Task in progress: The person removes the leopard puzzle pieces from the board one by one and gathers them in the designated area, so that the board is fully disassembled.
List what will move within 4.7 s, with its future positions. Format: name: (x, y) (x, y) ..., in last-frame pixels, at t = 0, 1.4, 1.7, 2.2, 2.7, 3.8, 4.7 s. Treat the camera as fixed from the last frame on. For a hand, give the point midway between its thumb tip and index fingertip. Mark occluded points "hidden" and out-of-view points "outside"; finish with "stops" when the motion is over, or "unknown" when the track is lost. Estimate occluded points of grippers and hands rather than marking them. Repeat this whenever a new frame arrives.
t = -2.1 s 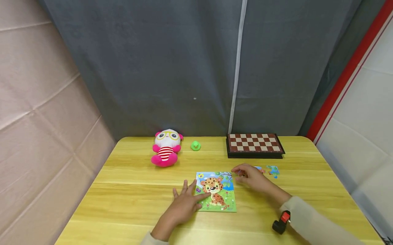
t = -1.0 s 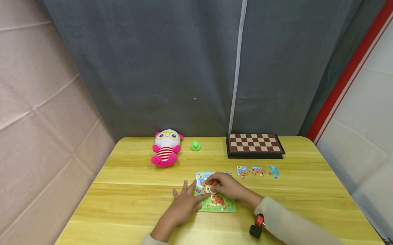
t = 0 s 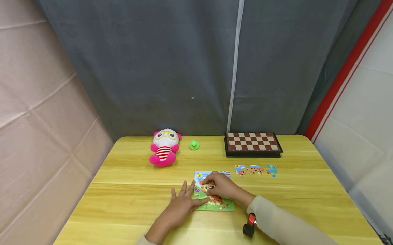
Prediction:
puzzle piece with flowers and leopard cheek: (201, 189) (201, 189) (201, 188) (203, 187) (208, 185) (234, 183) (242, 184)
right hand: (203, 191) (203, 188) (204, 187) (206, 185) (211, 182) (236, 181) (245, 183)

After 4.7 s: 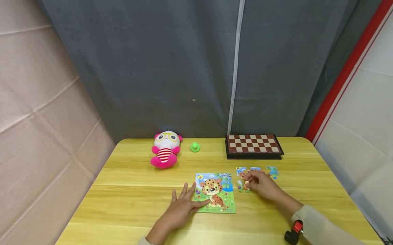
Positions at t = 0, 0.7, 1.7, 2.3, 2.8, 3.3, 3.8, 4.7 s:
right hand: (246, 184) (245, 187) (245, 186) (238, 184) (230, 185) (221, 187) (212, 189) (211, 193)

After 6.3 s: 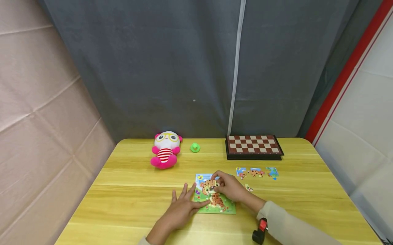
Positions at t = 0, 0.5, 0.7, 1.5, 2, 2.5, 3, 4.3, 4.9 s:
puzzle piece with leopard face: (214, 191) (217, 189) (220, 188) (238, 188) (251, 188) (260, 187) stops
right hand: (212, 187) (216, 183) (219, 182) (236, 183) (251, 182) (260, 182) stops

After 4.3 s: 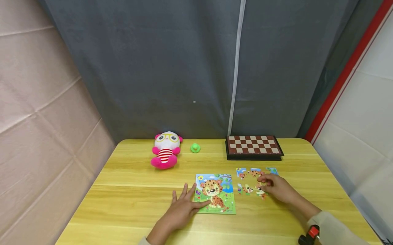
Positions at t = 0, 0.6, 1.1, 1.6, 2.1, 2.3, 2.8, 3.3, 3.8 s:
right hand: (260, 186) (259, 184) (249, 185) (239, 186) (230, 188) (227, 190) (223, 194) stops

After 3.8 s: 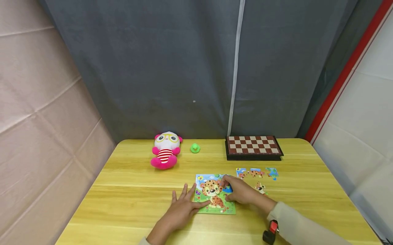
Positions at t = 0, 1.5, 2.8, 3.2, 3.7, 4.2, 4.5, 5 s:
puzzle piece with blue pond and grass: (228, 191) (228, 189) (247, 189) (260, 188) (272, 189) (277, 190) stops
right hand: (224, 196) (224, 191) (247, 187) (258, 185) (270, 187) (277, 188) stops

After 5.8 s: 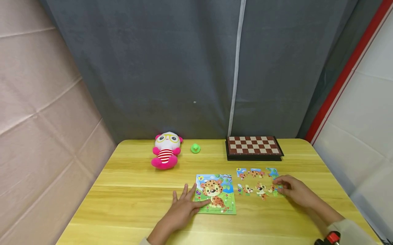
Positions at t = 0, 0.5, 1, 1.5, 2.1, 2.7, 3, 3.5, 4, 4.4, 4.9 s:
green grass corner puzzle piece: (204, 210) (204, 210) (204, 210) (204, 210) (204, 210) (204, 210) (204, 210) (202, 205) (202, 204) (203, 203) (205, 202)
left hand: (205, 207) (202, 201) (199, 201) unknown
right hand: (277, 188) (266, 187) (248, 186) (232, 188) (213, 195) (204, 202) (202, 204) (202, 205) (202, 203) (203, 198) (206, 196)

